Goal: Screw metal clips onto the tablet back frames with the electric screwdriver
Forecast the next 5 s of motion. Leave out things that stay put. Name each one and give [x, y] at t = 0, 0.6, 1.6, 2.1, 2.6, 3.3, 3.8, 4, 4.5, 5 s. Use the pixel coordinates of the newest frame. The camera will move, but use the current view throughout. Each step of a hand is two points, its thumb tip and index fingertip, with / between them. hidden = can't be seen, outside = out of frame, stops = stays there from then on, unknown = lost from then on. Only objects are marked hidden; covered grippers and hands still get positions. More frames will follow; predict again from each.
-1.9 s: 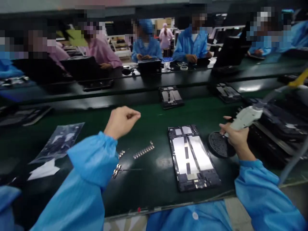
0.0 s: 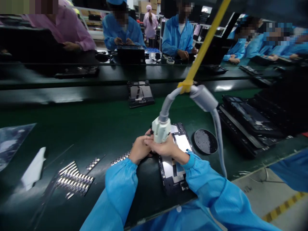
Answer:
white electric screwdriver: [161, 130] [234, 116] [237, 114] [173, 118] [171, 121] [174, 121] [174, 122] [174, 123] [174, 120] [169, 126]
left hand: [154, 146]/[153, 145] [165, 146]/[156, 151] [168, 151]/[161, 154] [166, 157]/[165, 150] [166, 157]/[165, 153] [162, 150]/[162, 147] [162, 149]/[163, 152] [162, 149]/[161, 153] [170, 160]/[161, 159] [186, 183]/[179, 180]
right hand: [144, 142]/[148, 141] [208, 120]/[211, 117] [203, 119]/[207, 113] [154, 130]/[156, 123] [153, 133]/[155, 132] [153, 135]/[156, 128] [152, 136]/[155, 126] [151, 136]/[155, 126] [154, 132]/[157, 123] [152, 137]/[155, 132]

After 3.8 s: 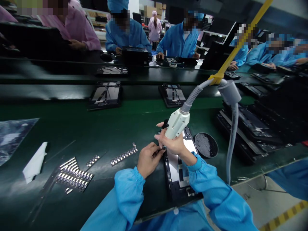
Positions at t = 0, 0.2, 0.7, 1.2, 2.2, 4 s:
white electric screwdriver: [177, 124] [177, 124] [176, 122] [171, 127] [219, 152] [205, 123]
black tablet back frame with silver panels: [182, 167] [182, 167] [182, 167] [182, 167] [148, 137] [110, 94]
left hand: [163, 150]/[163, 152] [163, 149]/[162, 153] [170, 162]/[162, 160] [185, 185]/[178, 182] [127, 161]/[139, 143] unknown
right hand: [155, 136]/[158, 127] [154, 136]/[158, 126] [157, 132]/[160, 123] [154, 137]/[158, 133] [204, 167]/[187, 147] [190, 129]/[190, 122]

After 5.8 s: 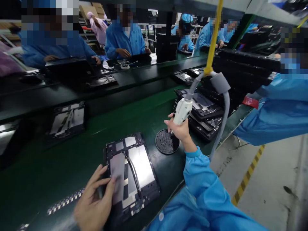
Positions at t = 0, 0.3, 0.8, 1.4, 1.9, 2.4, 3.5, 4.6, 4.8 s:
white electric screwdriver: [182, 112] [177, 115] [173, 116] [181, 118] [129, 138] [111, 145] [128, 139] [170, 117] [169, 117]
black tablet back frame with silver panels: [131, 176] [140, 176] stops
strip of metal clips: [65, 201] [65, 201] [65, 201] [65, 201] [65, 201] [65, 201] [72, 199] [76, 190] [76, 190]
left hand: [116, 180]/[112, 181] [135, 182]/[133, 182] [137, 183]/[139, 178] [109, 184]/[106, 185] [119, 171]/[119, 173] [120, 170]/[116, 169] [52, 217]/[46, 213] unknown
right hand: [165, 121]/[169, 118] [161, 124]/[165, 120] [159, 125]/[161, 120] [154, 133]/[158, 122] [94, 170]/[99, 154] [91, 171]/[91, 157] [91, 171]/[97, 151] [153, 128]/[157, 122] [139, 135]/[143, 124]

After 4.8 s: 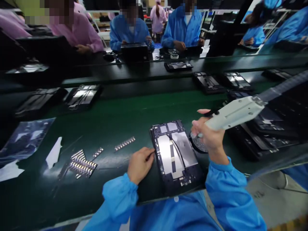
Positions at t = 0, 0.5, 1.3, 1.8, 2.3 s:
white electric screwdriver: [234, 114] [164, 117] [164, 120] [167, 122] [164, 128]
left hand: [152, 154]/[156, 152] [151, 154]/[155, 152] [171, 185]/[181, 182] [185, 195]/[187, 180] [184, 192]/[186, 179]
right hand: [192, 121]/[198, 112] [147, 131]/[149, 123] [148, 132]/[151, 127] [148, 134]/[150, 126] [147, 138]/[155, 142]

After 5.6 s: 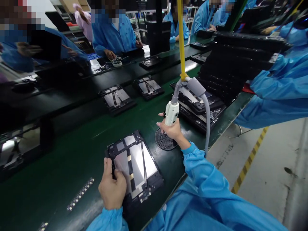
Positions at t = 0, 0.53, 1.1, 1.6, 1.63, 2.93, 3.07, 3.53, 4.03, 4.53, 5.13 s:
white electric screwdriver: [171, 114] [168, 115] [147, 132] [104, 147] [104, 147] [120, 140] [150, 124] [176, 110] [168, 113] [148, 124] [117, 138]
strip of metal clips: [80, 194] [80, 194] [80, 194] [80, 194] [80, 194] [86, 196] [91, 192] [92, 190] stops
left hand: [118, 169]/[109, 159] [106, 179]/[103, 175] [116, 170]/[118, 171] [116, 169]/[118, 169] [116, 169]/[117, 169] [76, 207]/[73, 209] [78, 207]/[76, 208] unknown
right hand: [157, 122]/[159, 118] [155, 124]/[157, 118] [117, 157]/[121, 138] [83, 172]/[85, 159] [83, 172]/[85, 159] [92, 170]/[95, 145] [124, 148]/[126, 132] [158, 122]/[162, 117] [153, 122]/[156, 118] [119, 145]/[124, 131] [100, 160]/[101, 149]

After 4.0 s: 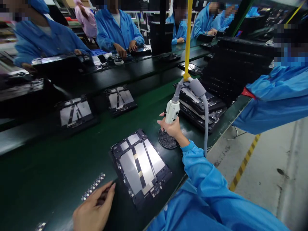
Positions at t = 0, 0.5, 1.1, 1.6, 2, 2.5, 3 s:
white electric screwdriver: [172, 112] [156, 121] [121, 136] [121, 138] [120, 142] [180, 179] [140, 151]
black tablet back frame with silver panels: [141, 167] [141, 167] [141, 167] [141, 167] [141, 167] [136, 173] outside
left hand: [113, 188]/[110, 187] [129, 174]/[132, 170] [110, 178]/[115, 175] [107, 181]/[109, 175] [161, 203]/[163, 190] [148, 211]/[147, 194] outside
right hand: [156, 121]/[159, 117] [126, 142]/[130, 128] [104, 158]/[104, 147] [103, 160]/[105, 150] [102, 162]/[104, 153] [181, 202]/[165, 198] [121, 173]/[121, 153]

